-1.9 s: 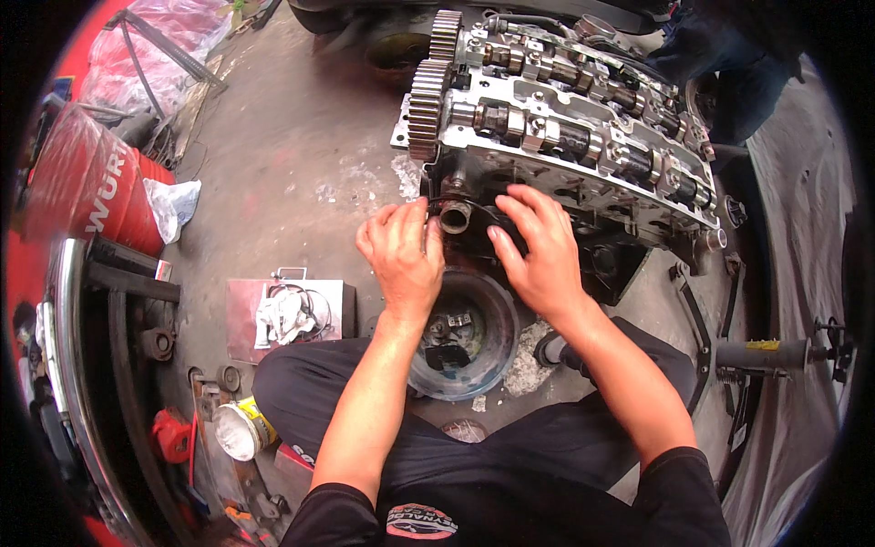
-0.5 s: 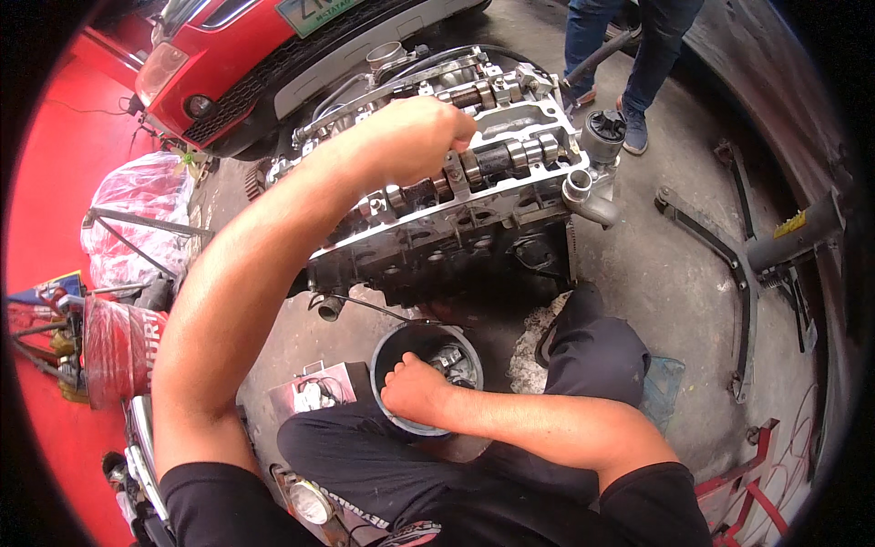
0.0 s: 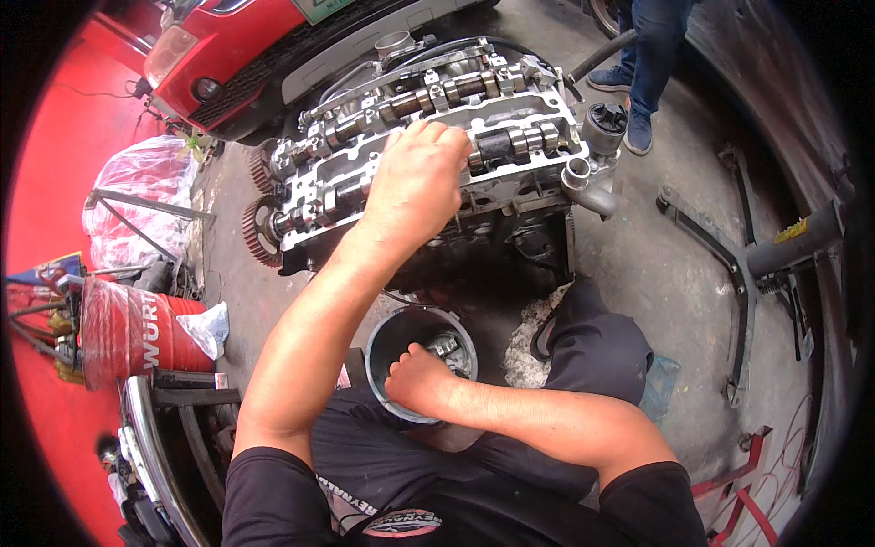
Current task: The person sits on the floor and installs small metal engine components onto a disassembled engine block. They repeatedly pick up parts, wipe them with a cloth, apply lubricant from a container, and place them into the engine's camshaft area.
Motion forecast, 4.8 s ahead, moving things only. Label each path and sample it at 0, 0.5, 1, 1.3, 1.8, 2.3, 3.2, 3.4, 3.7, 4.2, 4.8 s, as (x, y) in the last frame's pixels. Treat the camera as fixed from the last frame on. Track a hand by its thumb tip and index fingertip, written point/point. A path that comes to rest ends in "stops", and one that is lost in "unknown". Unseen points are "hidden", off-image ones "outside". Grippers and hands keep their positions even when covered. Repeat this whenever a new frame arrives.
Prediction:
white cloth rag: (305, 382) (305, 382) (305, 382) (305, 382) (307, 387) (223, 365) (476, 361) (483, 367) (490, 353) (487, 353) (482, 354)
left hand: (466, 156)/(455, 151) (462, 155)/(452, 153) (240, 393)/(222, 386) (335, 418)/(309, 420) (303, 381)/(294, 384) (243, 365)/(228, 342) (237, 438)/(228, 426) (239, 429)/(227, 419) (249, 414)/(239, 405) (324, 426)/(317, 423) (219, 434)/(217, 424)
right hand: (410, 392)/(412, 387) (403, 390)/(406, 386) (425, 390)/(425, 386) (443, 396)/(437, 378) (414, 338)/(416, 332) (222, 364)/(220, 363) (462, 361)/(467, 352) (466, 360)/(465, 348) (475, 359)/(479, 343) (487, 362)/(497, 347) (470, 348)/(467, 337)

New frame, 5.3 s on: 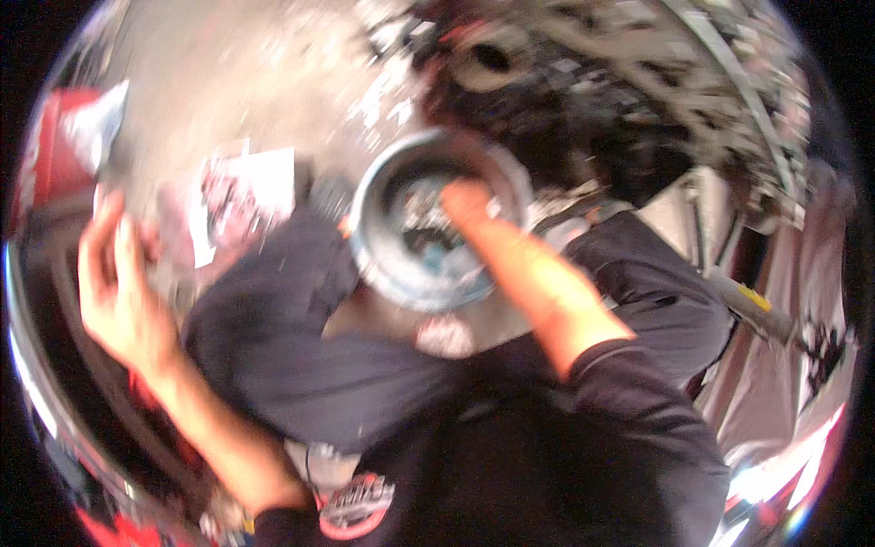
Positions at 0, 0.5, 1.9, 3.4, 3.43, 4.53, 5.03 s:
white cloth rag: (481, 209) hidden (629, 286) (587, 273) (587, 266) (487, 232) (559, 268)
silver metal bearing cap: hidden hidden (622, 209) (586, 219) (582, 221) hidden hidden
left hand: (126, 222)/(120, 197) (169, 220)/(168, 203) (394, 200)/(389, 195) (410, 210)/(406, 205) (411, 210)/(409, 207) unknown
right hand: (449, 201)/(450, 202) (422, 221)/(424, 217) (627, 249)/(618, 234) (574, 257)/(579, 241) (573, 257)/(578, 241) (433, 236)/(426, 228) (487, 295)/(481, 282)

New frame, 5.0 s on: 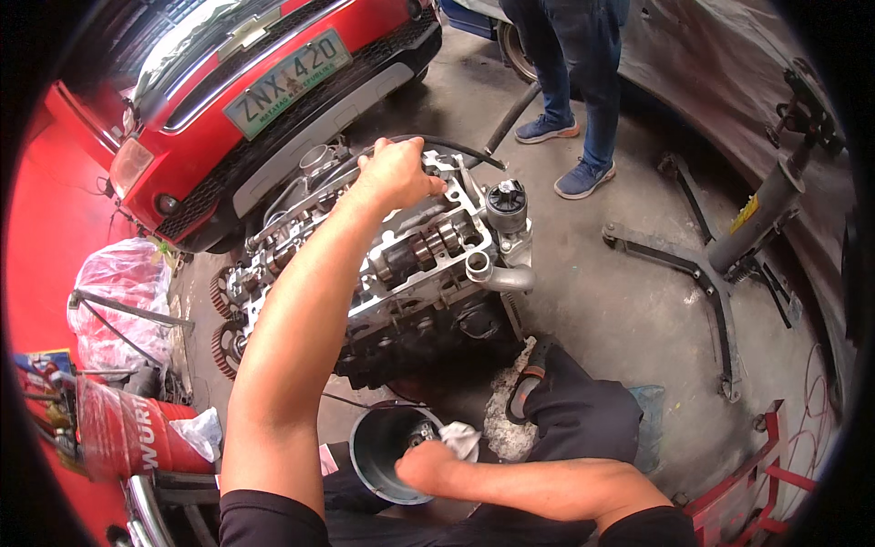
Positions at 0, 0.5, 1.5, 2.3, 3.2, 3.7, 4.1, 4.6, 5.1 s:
white cloth rag: (459, 440) (455, 447) (375, 450) (383, 463) (394, 419) (398, 425) (403, 418) (391, 415) (380, 402)
silver camshaft cap with bolts: (407, 165) (418, 153) (277, 410) (364, 403) (371, 405) (366, 402) (364, 389) (364, 387) (376, 401)
left hand: (441, 190)/(416, 155) (435, 179)/(417, 140) (284, 445)/(270, 371) (385, 429)/(350, 387) (383, 429)/(354, 392) (371, 427)/(344, 394) (378, 407)/(352, 394) (376, 409)/(351, 391) (388, 426)/(360, 397)
right hand: (419, 478)/(416, 473) (413, 477)/(413, 473) (368, 459)/(368, 436) (376, 389)/(353, 399) (366, 400)/(374, 380) (377, 378)/(380, 370) (409, 384)/(386, 390) (394, 391)/(384, 398) (382, 374)/(366, 379)

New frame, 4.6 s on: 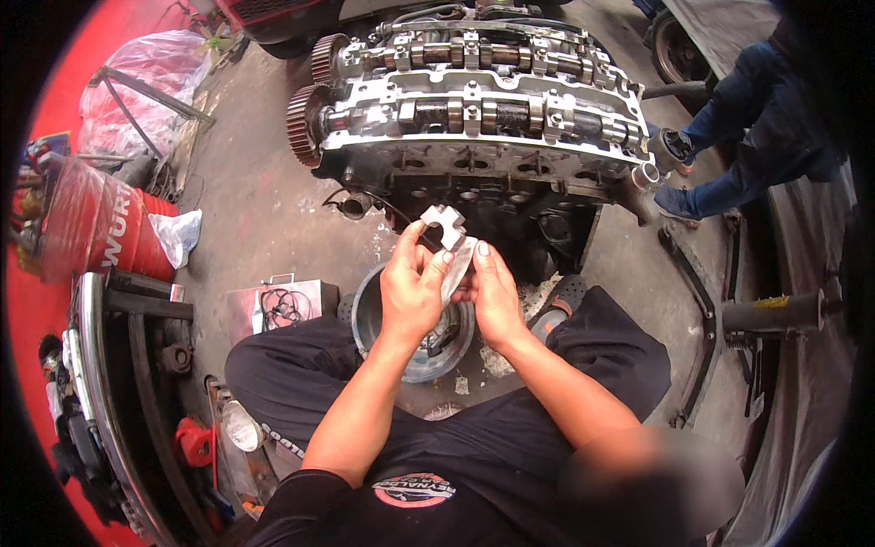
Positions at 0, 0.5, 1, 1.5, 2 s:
white cloth rag: (458, 271) (475, 248) (455, 264) (480, 266) (466, 271)
silver camshaft cap with bolts: (444, 227) (473, 245) (499, 240) (523, 234) (562, 214)
left hand: (448, 257)/(421, 227) (472, 279)/(454, 233) (414, 230)/(416, 210) (452, 255)/(417, 202) (425, 274)/(439, 270)
right hand: (480, 245)/(456, 249) (498, 218)/(465, 217) (518, 219)/(484, 218) (550, 209)/(509, 202) (592, 195)/(557, 181)

